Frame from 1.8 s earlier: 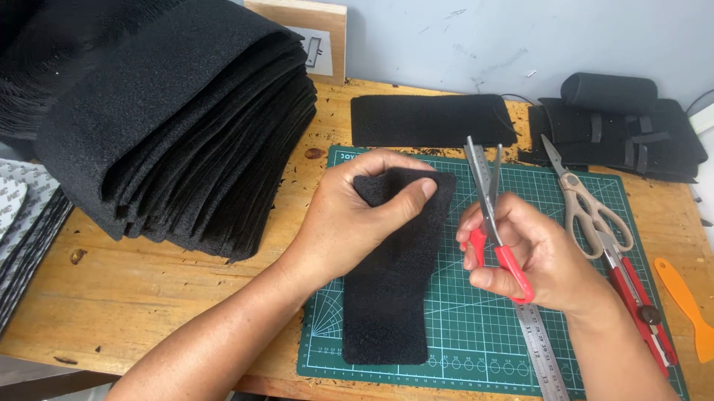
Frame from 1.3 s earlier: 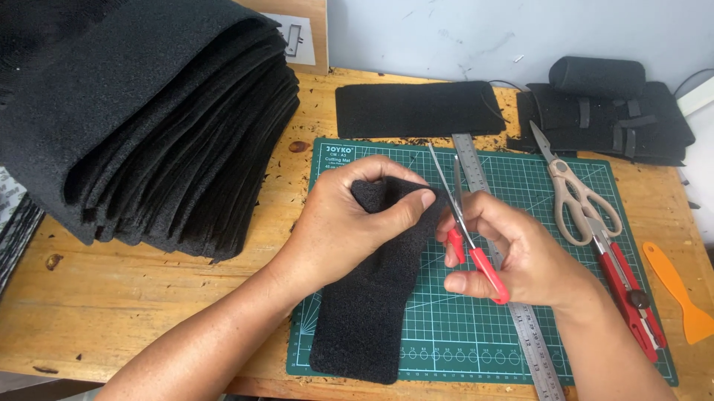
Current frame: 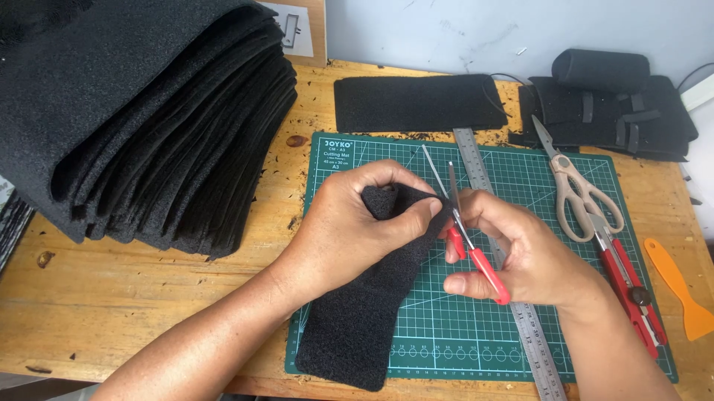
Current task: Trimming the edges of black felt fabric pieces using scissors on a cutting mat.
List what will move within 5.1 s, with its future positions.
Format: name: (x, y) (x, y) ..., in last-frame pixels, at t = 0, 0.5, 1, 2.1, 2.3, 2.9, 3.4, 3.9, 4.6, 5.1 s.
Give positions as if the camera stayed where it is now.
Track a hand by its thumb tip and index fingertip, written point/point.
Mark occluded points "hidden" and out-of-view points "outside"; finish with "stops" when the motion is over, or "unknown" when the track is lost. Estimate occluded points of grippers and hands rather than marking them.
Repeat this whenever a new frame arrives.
black felt strip: (366, 292) (365, 292) (363, 293) (359, 293) (358, 293) (359, 290) (368, 286) (387, 274) (370, 291) (361, 293)
red-handled scissors: (461, 227) (462, 227) (462, 227) (460, 231) (460, 231) (460, 224) (472, 228) (484, 226) (469, 234) (465, 233)
left hand: (435, 203)/(433, 202) (433, 203)/(432, 201) (433, 205)/(432, 201) (433, 206)/(431, 204) (432, 205)/(430, 202) (430, 200)/(430, 198) (436, 200)/(435, 196) (436, 201)/(438, 187) (444, 215)/(442, 209) (443, 215)/(441, 211)
right hand: (448, 287)/(446, 235) (448, 286)/(451, 240) (450, 285)/(454, 242) (450, 293)/(452, 249) (448, 292)/(455, 250) (450, 285)/(469, 243) (471, 296)/(461, 243) (469, 292)/(463, 226) (462, 303)/(463, 254) (459, 302)/(471, 256)

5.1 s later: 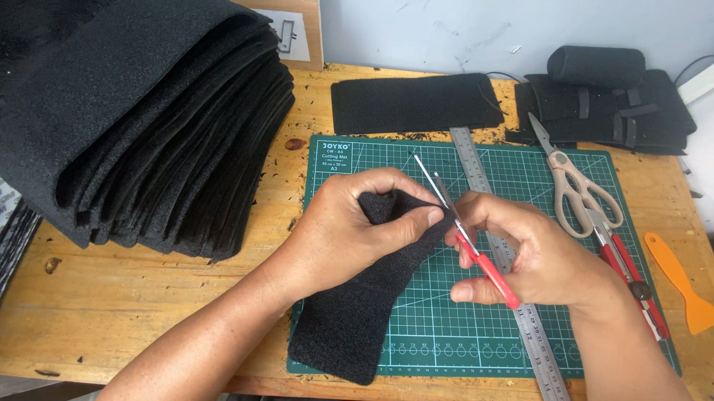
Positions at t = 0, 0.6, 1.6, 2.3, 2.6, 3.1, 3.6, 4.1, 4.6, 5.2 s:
black felt strip: (358, 291) (378, 261) (401, 267) (404, 278) (402, 279) (400, 279) (394, 284) (389, 284) stops
red-handled scissors: (461, 231) (490, 190) (472, 210) (466, 216) (468, 214) (469, 208) (470, 216) (472, 206) (470, 213) (469, 214)
left hand: (437, 213)/(435, 209) (418, 176)/(418, 162) (418, 174)/(425, 160) (433, 190)/(438, 178) (434, 192)/(437, 179) (433, 191)/(439, 177) (434, 198)/(441, 186) stops
right hand: (456, 298)/(467, 253) (463, 236)/(472, 203) (444, 266)/(453, 216) (443, 273)/(455, 227) (443, 272)/(460, 228) (446, 268)/(469, 230) (451, 275)/(469, 232) (453, 265)/(469, 226) (451, 271)/(463, 232) (451, 272)/(462, 230)

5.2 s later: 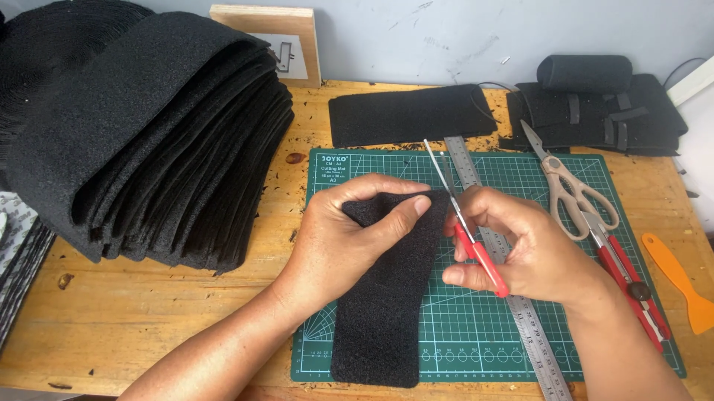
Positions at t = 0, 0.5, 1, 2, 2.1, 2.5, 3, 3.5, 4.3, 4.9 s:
black felt strip: (383, 290) (390, 282) (400, 255) (397, 223) (391, 226) (376, 266) (350, 273) (354, 286) (365, 292) (366, 293)
red-handled scissors: (462, 221) (474, 201) (481, 193) (487, 186) (481, 192) (507, 184) (463, 212) (455, 220) (446, 229) (444, 228)
left hand: (421, 205)/(427, 192) (417, 197)/(424, 184) (390, 166)/(392, 145) (364, 151)/(375, 129) (366, 151)/(382, 137) (402, 188)/(418, 171) (388, 170)/(396, 169) (411, 191)/(411, 195) (423, 208)/(423, 211) (423, 209)/(422, 214)
right hand: (446, 277)/(455, 237) (449, 251)/(460, 218) (447, 239)/(446, 205) (456, 228)/(441, 184) (452, 234)/(438, 197) (468, 225)/(457, 194) (435, 259)/(420, 218) (430, 270)/(431, 228) (425, 276)/(430, 247) (426, 276)/(429, 243)

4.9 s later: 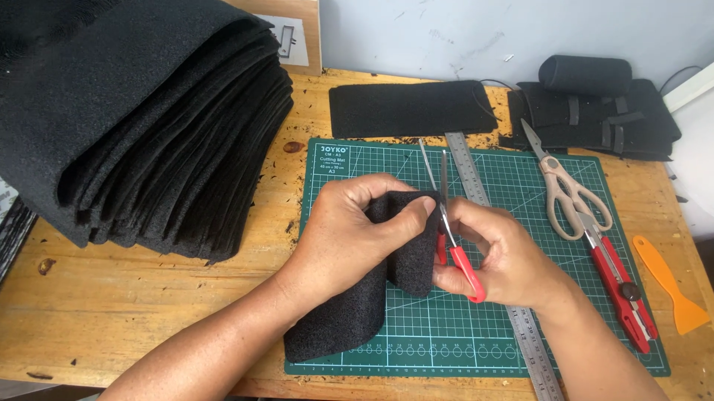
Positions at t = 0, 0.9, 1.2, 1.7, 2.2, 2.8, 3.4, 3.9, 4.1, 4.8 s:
black felt strip: (366, 288) (370, 288) (369, 288) (368, 290) (363, 292) (357, 294) (349, 297) stops
red-handled scissors: (446, 225) (446, 222) (446, 222) (448, 224) (451, 229) (450, 233) (452, 240) (458, 242) (454, 245) (452, 245)
left hand: (428, 204)/(425, 209) (425, 203)/(424, 209) (426, 204)/(423, 209) (428, 208)/(424, 215) (430, 213)/(424, 223) (430, 219)/(428, 230) (429, 234)/(424, 243) (427, 226)/(422, 241) stops
right hand: (427, 273)/(430, 240) (426, 272)/(426, 235) (429, 275)/(432, 242) (431, 275)/(438, 246) (430, 283)/(435, 246) (432, 289)/(434, 254) (435, 295)/(446, 267) (445, 303)/(444, 267) (441, 304)/(440, 268) (439, 305)/(436, 266)

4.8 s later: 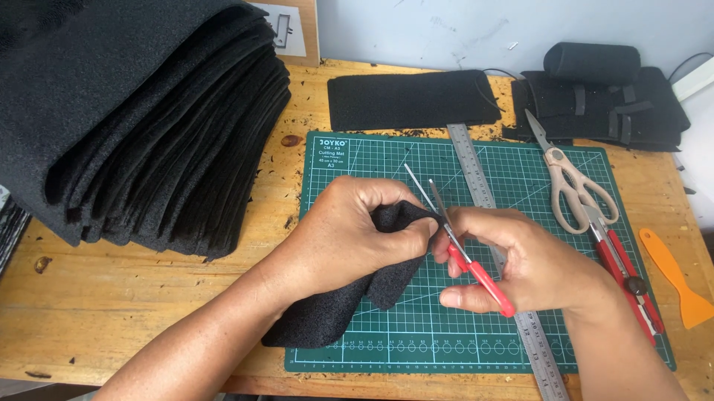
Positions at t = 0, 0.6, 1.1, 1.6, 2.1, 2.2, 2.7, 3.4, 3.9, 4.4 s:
black felt strip: (349, 293) (349, 293) (358, 273) (377, 254) (384, 281) (383, 283) (375, 286) (373, 286) (370, 286) (372, 294)
red-handled scissors: (455, 241) (456, 240) (487, 192) (500, 188) (462, 225) (462, 227) (458, 230) (459, 233) stops
left hand: (428, 224)/(428, 237) (429, 224)/(426, 237) (423, 184)/(426, 173) (413, 170)/(416, 165) (438, 213)/(442, 224) (439, 218)/(447, 224) (435, 222)/(445, 224) (438, 225)/(440, 228) (436, 224)/(440, 227) (438, 238)/(449, 239)
right hand: (442, 301)/(439, 262) (443, 300)/(446, 265) (452, 239)/(458, 210) (462, 243)/(463, 197) (446, 272)/(433, 234) (439, 281)/(433, 236) (446, 277)/(443, 247) (447, 282)/(453, 260) (447, 285)/(456, 265) (448, 284)/(443, 259)

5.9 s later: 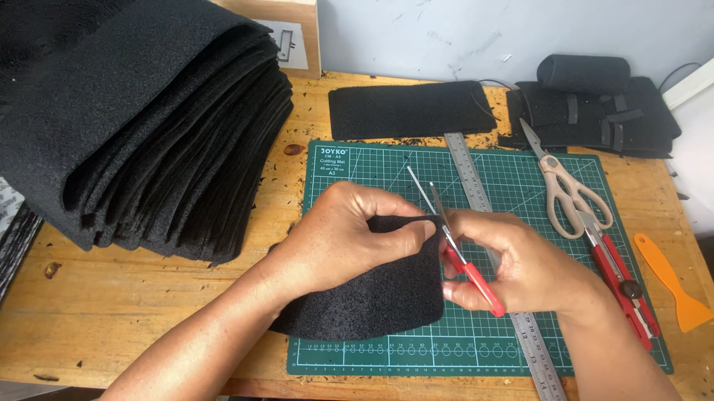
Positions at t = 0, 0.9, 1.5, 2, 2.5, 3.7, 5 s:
left hand: (428, 232)/(432, 237) (430, 231)/(438, 232) (433, 243)/(445, 245) (429, 231)/(438, 233) (429, 232)/(436, 239) stops

